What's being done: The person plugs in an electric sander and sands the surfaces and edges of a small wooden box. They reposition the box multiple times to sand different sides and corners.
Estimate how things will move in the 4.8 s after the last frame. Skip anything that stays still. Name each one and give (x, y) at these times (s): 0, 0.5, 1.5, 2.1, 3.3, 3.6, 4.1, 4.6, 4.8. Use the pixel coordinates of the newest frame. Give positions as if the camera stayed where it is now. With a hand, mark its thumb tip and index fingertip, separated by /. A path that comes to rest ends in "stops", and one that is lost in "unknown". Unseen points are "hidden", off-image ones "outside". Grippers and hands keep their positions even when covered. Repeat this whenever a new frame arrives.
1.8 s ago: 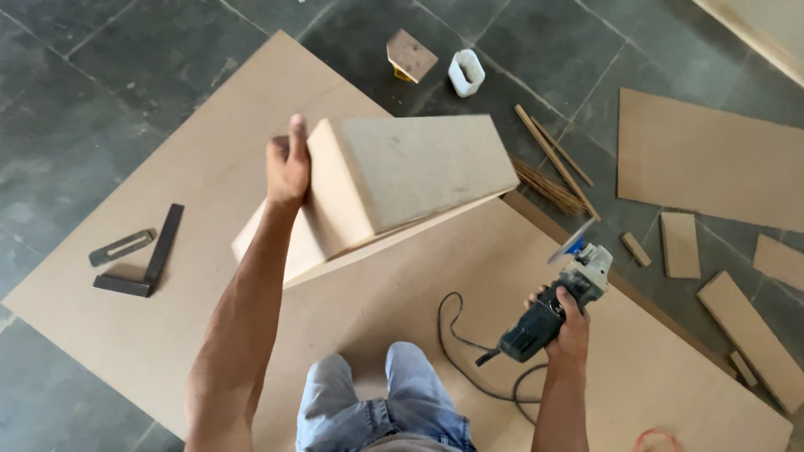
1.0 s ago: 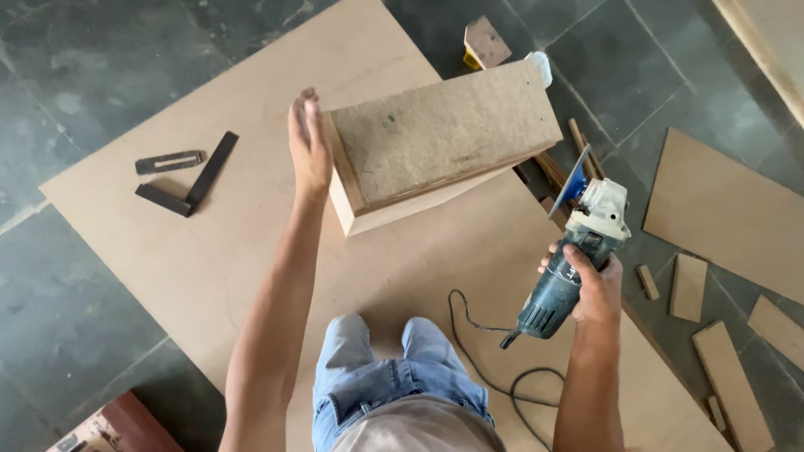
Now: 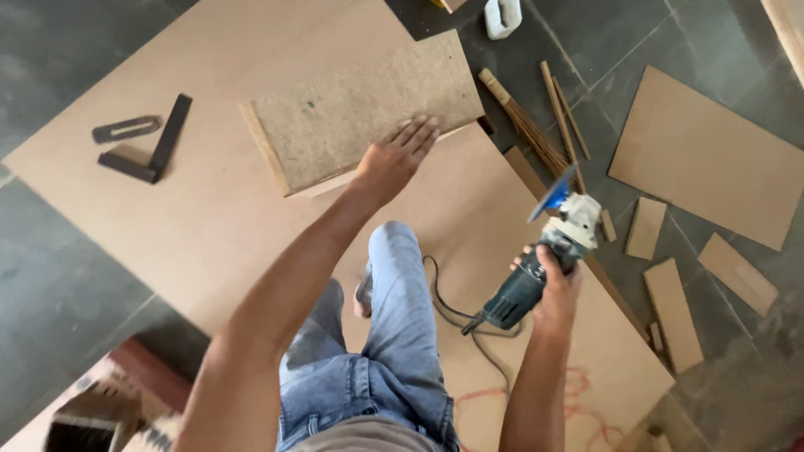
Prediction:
electric sander with blue disc: (549, 255) (392, 222) (403, 200) (371, 213) (355, 211) (353, 216) (477, 179) (405, 201) (454, 181)
left hand: (414, 156)/(432, 129) (227, 227)/(246, 178) (245, 196)/(274, 154) (241, 197)/(274, 153) (245, 272)/(239, 222) (254, 270)/(240, 221) (329, 235)/(323, 191) (327, 242)/(323, 211) (330, 239)/(322, 211)
right hand: (541, 248)/(544, 240) (384, 255)/(411, 231) (398, 232)/(422, 205) (369, 242)/(391, 217) (359, 246)/(383, 216) (364, 249)/(382, 215) (467, 208)/(495, 190) (415, 235)/(435, 205) (453, 214)/(474, 189)

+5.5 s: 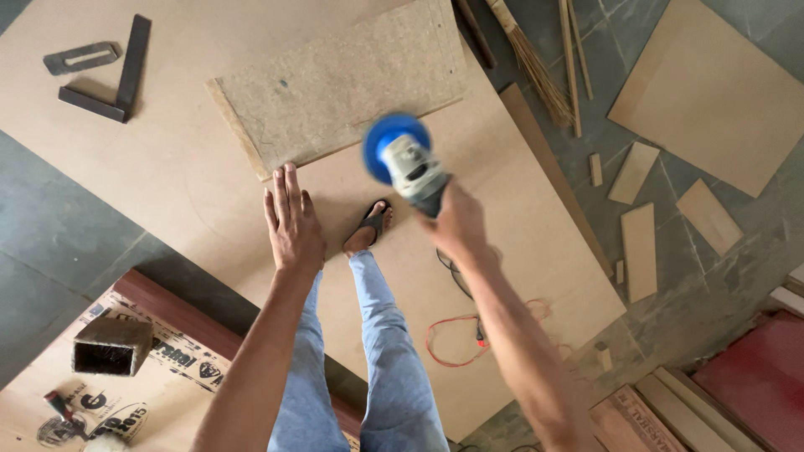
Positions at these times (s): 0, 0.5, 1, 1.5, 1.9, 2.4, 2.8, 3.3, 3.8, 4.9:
open wooden box: (339, 85) (339, 85) (339, 85) (339, 85) (339, 85) (339, 85) (339, 85) (353, 83) (311, 59) (255, 126)
electric sander with blue disc: (416, 173) (517, 138) (410, 176) (504, 149) (365, 187) (351, 188) (518, 137) (513, 189) (503, 205) (355, 199)
left hand: (310, 214)/(300, 188) (308, 210)/(299, 185) (311, 218)/(297, 188) (308, 216)/(299, 183) (256, 254)/(241, 224) (264, 250)/(243, 222) (293, 185)/(267, 144) (327, 55)/(293, 49) (271, 42)/(270, 79) (259, 237)/(259, 209)
right hand: (416, 206)/(439, 182) (495, 161)/(523, 151) (415, 212)/(437, 186) (484, 173)/(513, 160) (367, 219)/(389, 194) (357, 224)/(373, 201) (496, 160)/(523, 140) (491, 198)/(507, 186) (480, 219)/(503, 205) (352, 230)/(375, 208)

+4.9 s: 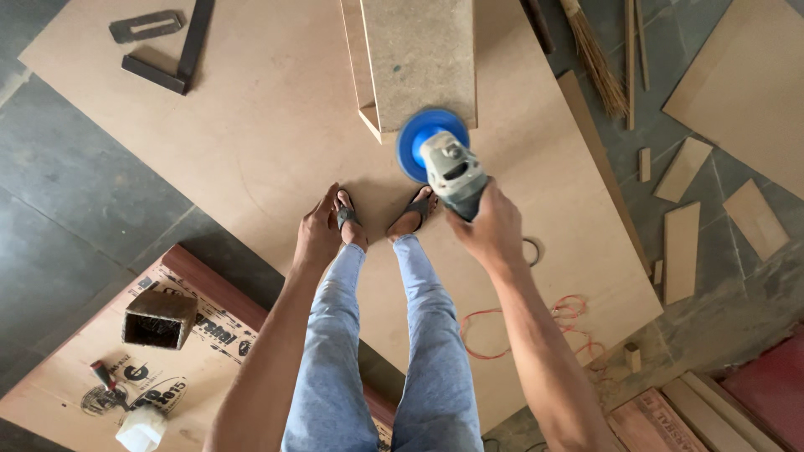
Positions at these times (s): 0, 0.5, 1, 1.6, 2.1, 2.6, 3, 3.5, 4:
open wooden box: (415, 60) (415, 60) (415, 60) (415, 60) (415, 60) (415, 60) (452, 46) (417, 63) (376, 78)
electric sander with blue disc: (454, 173) (483, 168) (470, 173) (520, 168) (427, 174) (545, 169) (576, 216) (610, 228) (583, 205)
left hand: (333, 213)/(334, 184) (342, 213)/(345, 186) (347, 218)/(354, 181) (357, 211)/(363, 178) (350, 210)/(356, 180) (353, 177)/(355, 153) (401, 47)/(393, 41) (387, 136)/(376, 135) (453, 112)/(449, 116)
right hand: (448, 206)/(474, 184) (474, 205)/(503, 181) (464, 206)/(489, 185) (501, 199)/(529, 181) (432, 210)/(458, 186) (524, 196)/(554, 179) (556, 222)/(570, 219) (591, 236)/(603, 233) (568, 209)/(578, 207)

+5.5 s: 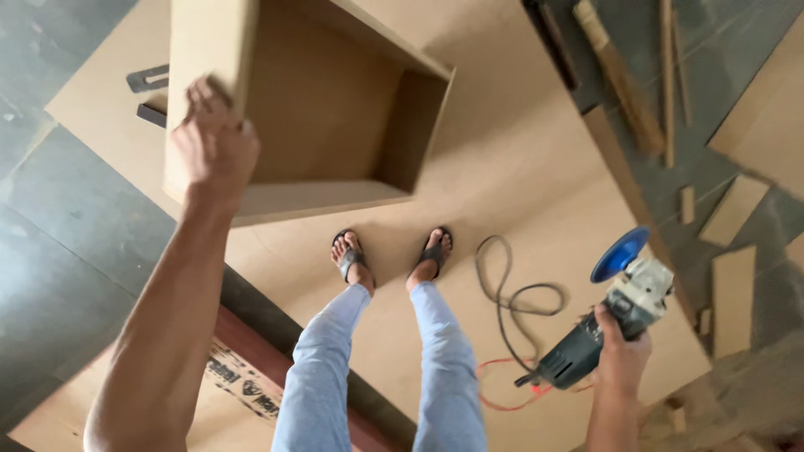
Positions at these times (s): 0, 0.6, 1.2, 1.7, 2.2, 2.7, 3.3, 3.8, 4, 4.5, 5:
open wooden box: (301, 107) (346, 140) (350, 149) stops
electric sander with blue disc: (616, 314) (654, 307) (367, 162) (287, 161) (298, 165) (466, 73) (287, 171) (392, 105) (484, 51) (353, 159) (531, 43)
left hand: (237, 116)/(215, 80) (364, 186)/(382, 143) (317, 265)/(292, 223) (325, 266)/(294, 228) (327, 264)/(297, 229) (315, 269)/(295, 230) (316, 261)/(293, 229) (315, 264)/(292, 228) (316, 265)/(294, 227) (383, 244)/(343, 207) (377, 238)/(343, 205)
right hand: (601, 310)/(613, 304) (636, 304)/(648, 291) (363, 211)/(388, 163) (305, 205)/(325, 164) (322, 205)/(336, 153) (455, 124)/(493, 85) (317, 210)/(334, 168) (404, 158)/(430, 112) (474, 109)/(515, 69) (376, 202)/(400, 159) (516, 96)/(558, 50)

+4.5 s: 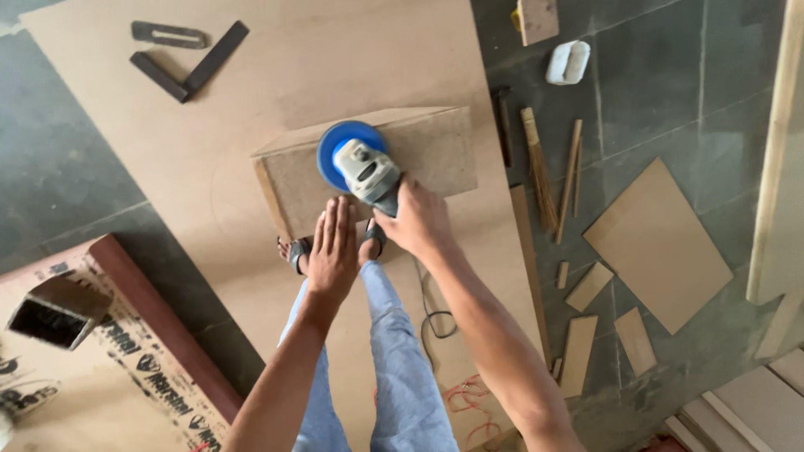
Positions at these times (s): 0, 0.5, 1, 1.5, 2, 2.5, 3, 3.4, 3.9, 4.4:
open wooden box: (368, 169) (368, 169) (368, 169) (368, 169) (368, 169) (366, 166) (393, 147) (421, 99) (450, 99) (420, 123)
electric sander with blue disc: (369, 176) (503, 141) (405, 168) (536, 144) (555, 215) (558, 243) (553, 271) (573, 283) (566, 256) (556, 251)
left hand: (368, 243)/(348, 207) (364, 237)/(347, 205) (349, 240)/(349, 206) (358, 237)/(340, 197) (438, 160)/(419, 115) (449, 211)/(474, 165) (454, 152)/(483, 104) (450, 31)/outside (508, 192)/(518, 143) (441, 230)/(471, 203)
right hand: (377, 211)/(402, 186) (486, 169)/(516, 150) (410, 205)/(436, 181) (513, 161)/(534, 151) (546, 211)/(547, 210) (551, 237)/(556, 232) (547, 264)/(548, 261) (563, 279)/(565, 275) (558, 257)/(559, 246) (554, 246)/(552, 237)

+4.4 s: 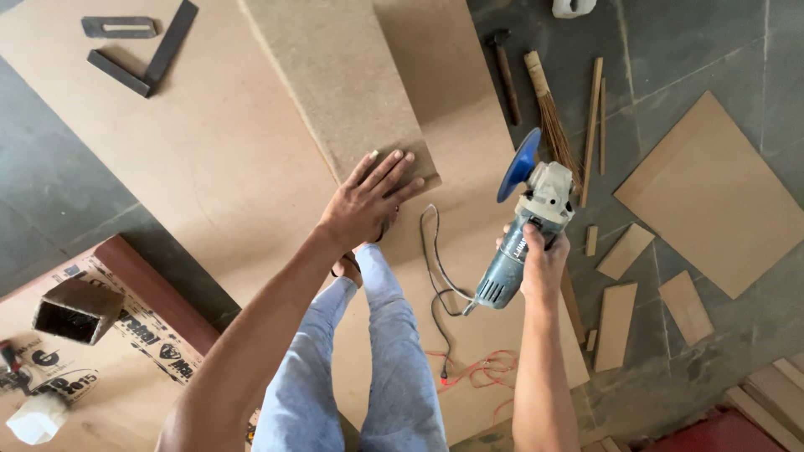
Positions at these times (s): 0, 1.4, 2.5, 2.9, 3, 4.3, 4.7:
open wooden box: (345, 88) (364, 149) (364, 149) (364, 149) (364, 149) (354, 108) (239, 113)
electric sander with blue disc: (530, 226) (419, 245) (421, 247) (482, 241) (459, 241) (521, 238) (518, 208)
left hand: (393, 211)/(420, 178) (303, 264)/(302, 234) (297, 211)/(330, 176) (297, 211)/(330, 176) (298, 210)/(331, 174) (408, 119)/(342, 62) (222, 163)/(158, 129)
right hand: (525, 222)/(526, 209) (418, 277)/(444, 250) (421, 279)/(444, 255) (463, 269)/(494, 249) (446, 272)/(475, 251) (502, 245)/(514, 237) (503, 214)/(515, 203)

